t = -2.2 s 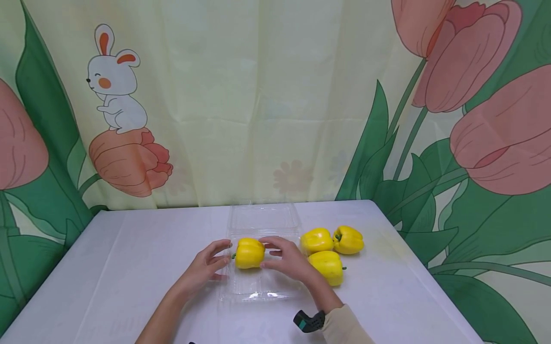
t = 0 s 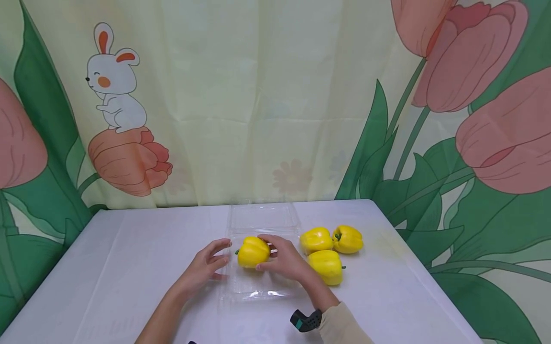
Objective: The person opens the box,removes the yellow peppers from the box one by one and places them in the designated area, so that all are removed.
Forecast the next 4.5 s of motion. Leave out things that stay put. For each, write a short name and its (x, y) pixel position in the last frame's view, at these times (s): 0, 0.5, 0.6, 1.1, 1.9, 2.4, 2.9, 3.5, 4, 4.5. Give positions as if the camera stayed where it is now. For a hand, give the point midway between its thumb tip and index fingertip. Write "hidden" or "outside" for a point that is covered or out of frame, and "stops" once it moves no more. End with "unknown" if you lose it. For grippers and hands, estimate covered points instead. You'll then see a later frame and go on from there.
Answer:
yellow bell pepper: (253, 252) (257, 250) (257, 249) (262, 247) (271, 243) (277, 240) (280, 239) (287, 238) (295, 236) (303, 236)
right hand: (257, 252) (261, 250) (262, 250) (267, 247) (277, 243) (282, 241) (286, 240) (294, 238) (302, 237) (310, 237)

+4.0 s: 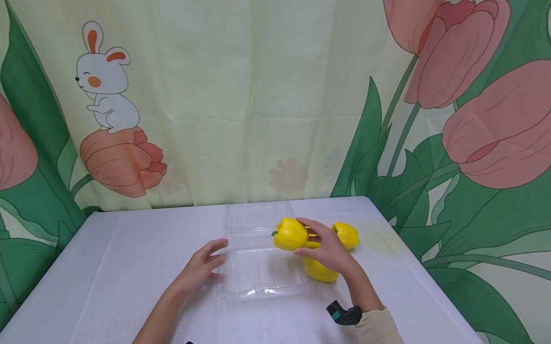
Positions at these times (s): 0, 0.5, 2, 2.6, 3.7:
yellow bell pepper: (291, 234) (299, 234) (331, 238) (345, 242) hidden
right hand: (298, 235) (306, 235) (339, 239) (353, 242) unknown

